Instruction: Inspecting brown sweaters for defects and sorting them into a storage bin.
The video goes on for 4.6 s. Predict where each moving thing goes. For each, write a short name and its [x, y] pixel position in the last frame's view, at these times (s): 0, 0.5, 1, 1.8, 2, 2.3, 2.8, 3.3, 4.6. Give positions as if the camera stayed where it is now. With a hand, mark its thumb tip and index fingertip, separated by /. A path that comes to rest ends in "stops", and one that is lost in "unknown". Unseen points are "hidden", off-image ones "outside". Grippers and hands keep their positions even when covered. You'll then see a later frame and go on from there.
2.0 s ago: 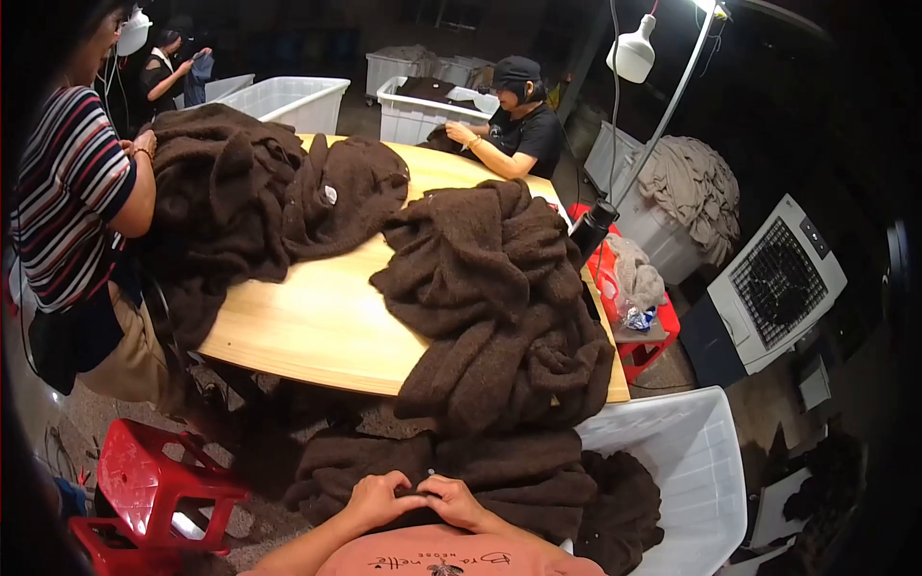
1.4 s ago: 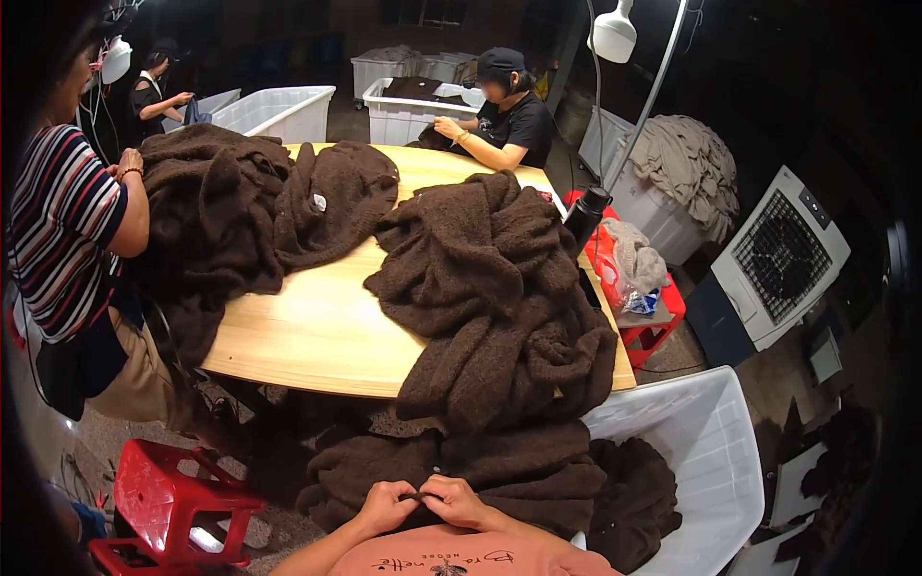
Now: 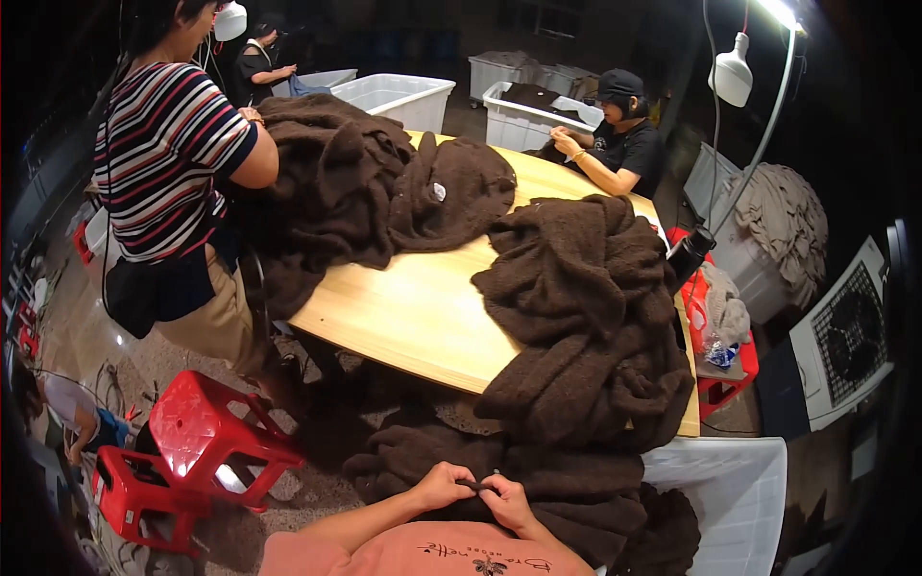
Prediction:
brown knit cardigan: [504, 472] [498, 471] [504, 475] [506, 479] [504, 479] [504, 475] [500, 482] [502, 482] [545, 477]
left hand: [472, 490]/[474, 486] [475, 490]/[478, 486] [470, 473]/[470, 475] [494, 491]/[494, 495] [485, 487]/[488, 489] [478, 488]/[483, 484] [474, 493]/[475, 489] [487, 493]/[489, 489] [671, 512]/[687, 495]
right hand: [480, 491]/[478, 488] [483, 491]/[482, 488] [493, 504]/[503, 488] [499, 508]/[494, 501] [492, 501]/[488, 496] [492, 496]/[488, 487] [487, 502]/[482, 492] [506, 492]/[506, 478] [450, 537]/[441, 520]

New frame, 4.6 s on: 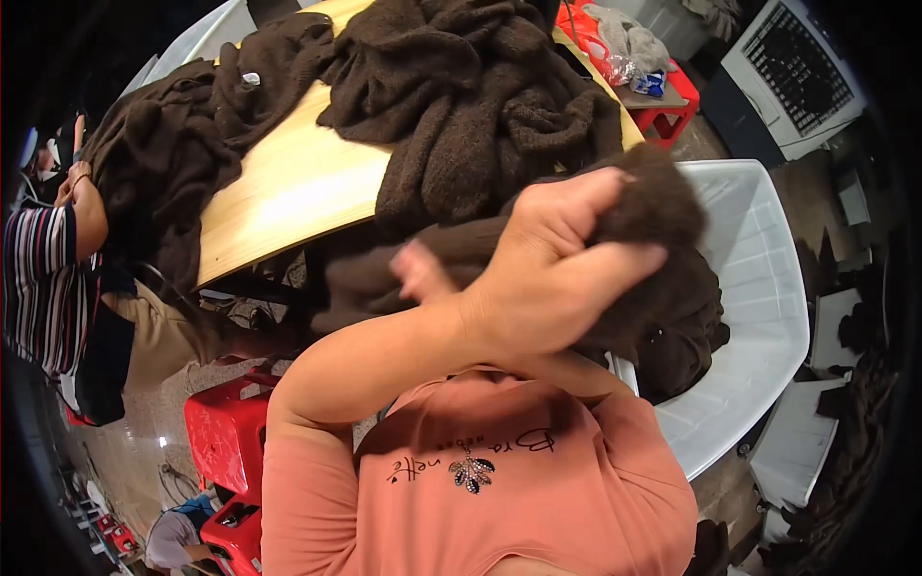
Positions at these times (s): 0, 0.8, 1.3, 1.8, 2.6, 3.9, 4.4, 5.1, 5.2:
brown knit cardigan: [490, 266] [510, 331] [542, 302] [719, 365] [671, 291] stops
brown knit cardigan: [418, 58] [418, 58] [418, 58] [418, 58] [418, 58] [423, 71] [456, 96] [446, 166] [449, 166]
left hand: [622, 240]/[635, 207] [356, 390]/[356, 376] [455, 337]/[457, 315] [829, 314]/[839, 298] [712, 282]/[732, 276] [455, 78]/[447, 75] [500, 156]/[495, 149] [420, 243]/[429, 243] [429, 237]/[440, 237]
right hand: [410, 385]/[388, 371] [568, 426]/[536, 392] [517, 330]/[513, 299] [791, 154]/[803, 157] [618, 293]/[620, 289] [503, 299]/[503, 286] [515, 302]/[515, 288] [459, 295]/[440, 271] [454, 309]/[434, 284]

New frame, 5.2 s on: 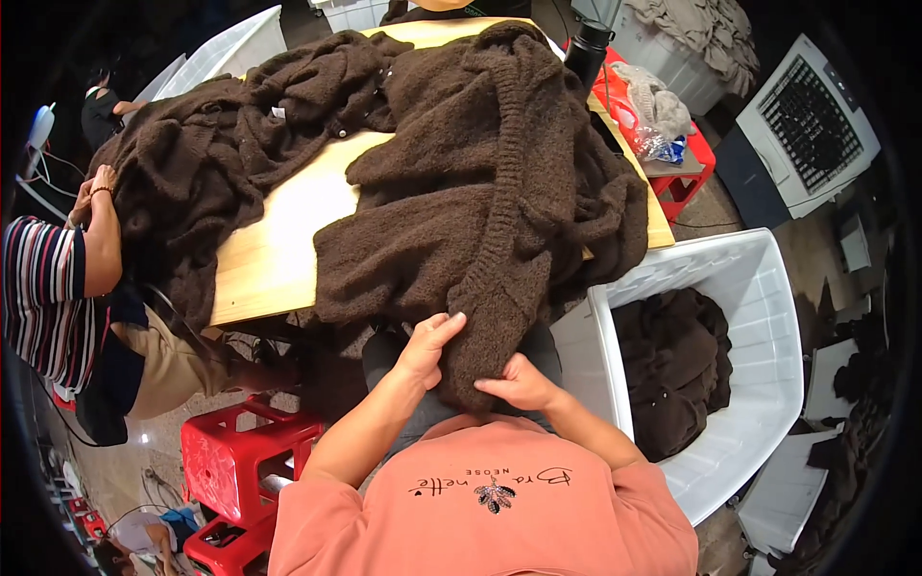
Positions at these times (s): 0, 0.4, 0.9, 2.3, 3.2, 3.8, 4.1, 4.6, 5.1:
brown knit cardigan: [468, 219] [459, 231] [419, 282] [450, 379] [452, 369] [466, 370] [471, 360] [455, 362] [454, 365]
left hand: [460, 317]/[468, 313] [434, 363]/[443, 347] [267, 433]/[245, 411] [491, 400]/[480, 395] [517, 402]/[533, 376] [475, 371]/[473, 368] [425, 339]/[423, 326] [477, 375]/[480, 372] [481, 379]/[483, 381]
right hand: [477, 388]/[459, 361] [513, 329]/[502, 305] [577, 239]/[572, 234] [512, 394]/[512, 391] [523, 391]/[530, 387] [549, 385]/[547, 373] [565, 365]/[560, 356] [482, 411]/[473, 401] [490, 393]/[484, 383]

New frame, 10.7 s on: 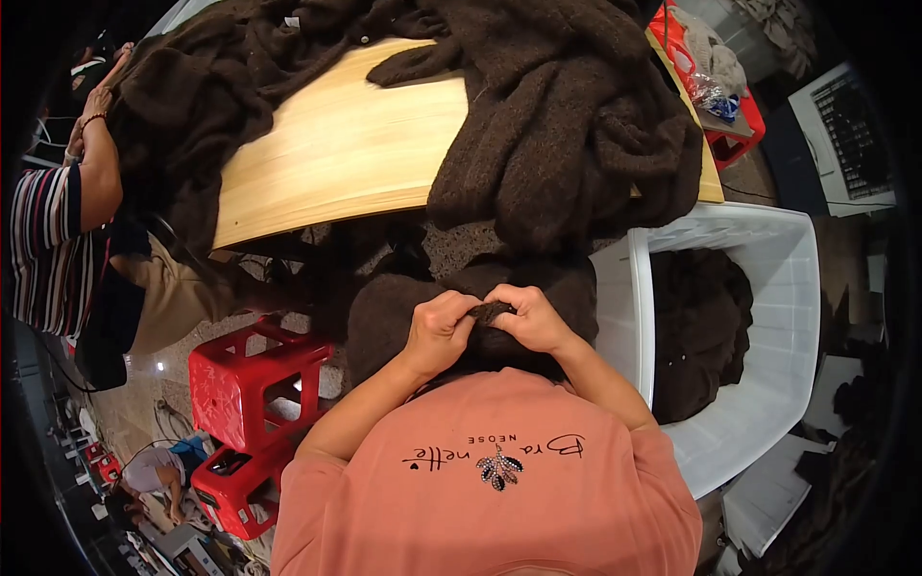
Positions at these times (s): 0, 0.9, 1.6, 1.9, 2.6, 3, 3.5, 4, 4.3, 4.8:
brown knit cardigan: [475, 310] [474, 310] [476, 304] [477, 303] [480, 301] [479, 307] [476, 302] [472, 307] [483, 306] [511, 316]
left hand: [469, 315]/[479, 306] [467, 316]/[478, 307] [465, 312]/[472, 302] [465, 323]/[477, 311] [458, 312]/[459, 303] [483, 336]/[483, 324] [481, 339]/[482, 333] [468, 304]/[470, 304] [462, 308]/[465, 304] [516, 329]/[519, 324]
right hand: [492, 317]/[487, 306] [497, 318]/[494, 311] [492, 317]/[491, 314] [498, 322]/[495, 309] [537, 295]/[538, 281] [492, 343]/[486, 319] [484, 330]/[481, 325] [508, 321]/[514, 304] [544, 316]/[544, 307] [572, 338]/[570, 330]

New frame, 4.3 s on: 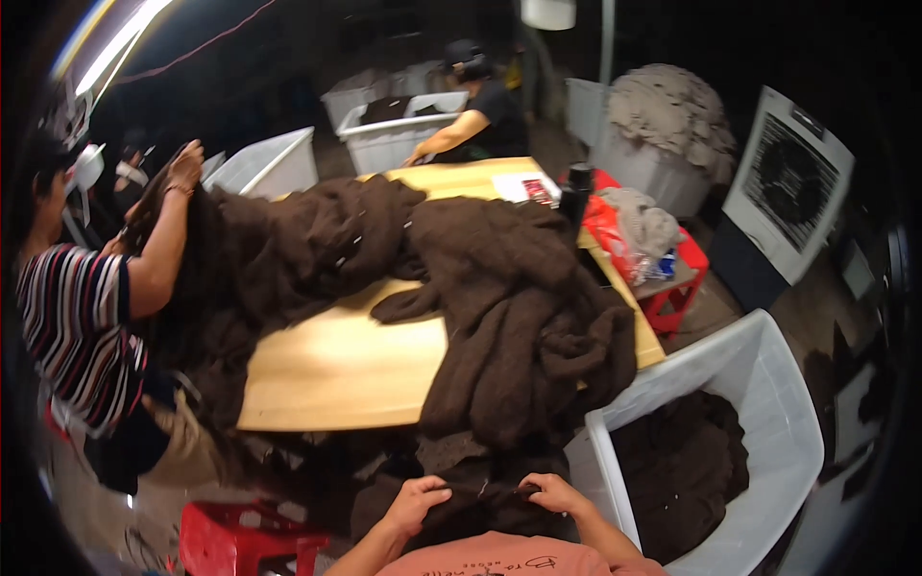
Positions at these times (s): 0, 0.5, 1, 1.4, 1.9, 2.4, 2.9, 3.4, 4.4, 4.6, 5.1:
brown knit cardigan: [468, 494] [491, 498] [482, 496] [472, 491] [490, 494] [489, 495] [483, 490] [488, 489] [486, 486] [485, 486] [486, 494]
left hand: [449, 494]/[452, 491] [494, 505]/[497, 502] [495, 523]/[502, 524] [481, 525]/[486, 520] [486, 511]/[487, 503] [482, 510]/[483, 505] [468, 501]/[462, 497] [473, 504]/[470, 498] [472, 492]/[471, 490] [475, 492]/[474, 491] [461, 484]/[458, 489]
right hand: [524, 496]/[523, 489] [548, 508]/[548, 503] [534, 465]/[545, 448] [521, 487]/[519, 478] [545, 506]/[558, 484] [515, 512]/[518, 489] [476, 504]/[472, 495] [479, 502]/[477, 497] [476, 489]/[479, 489] [476, 491]/[480, 491] [510, 512]/[514, 496]

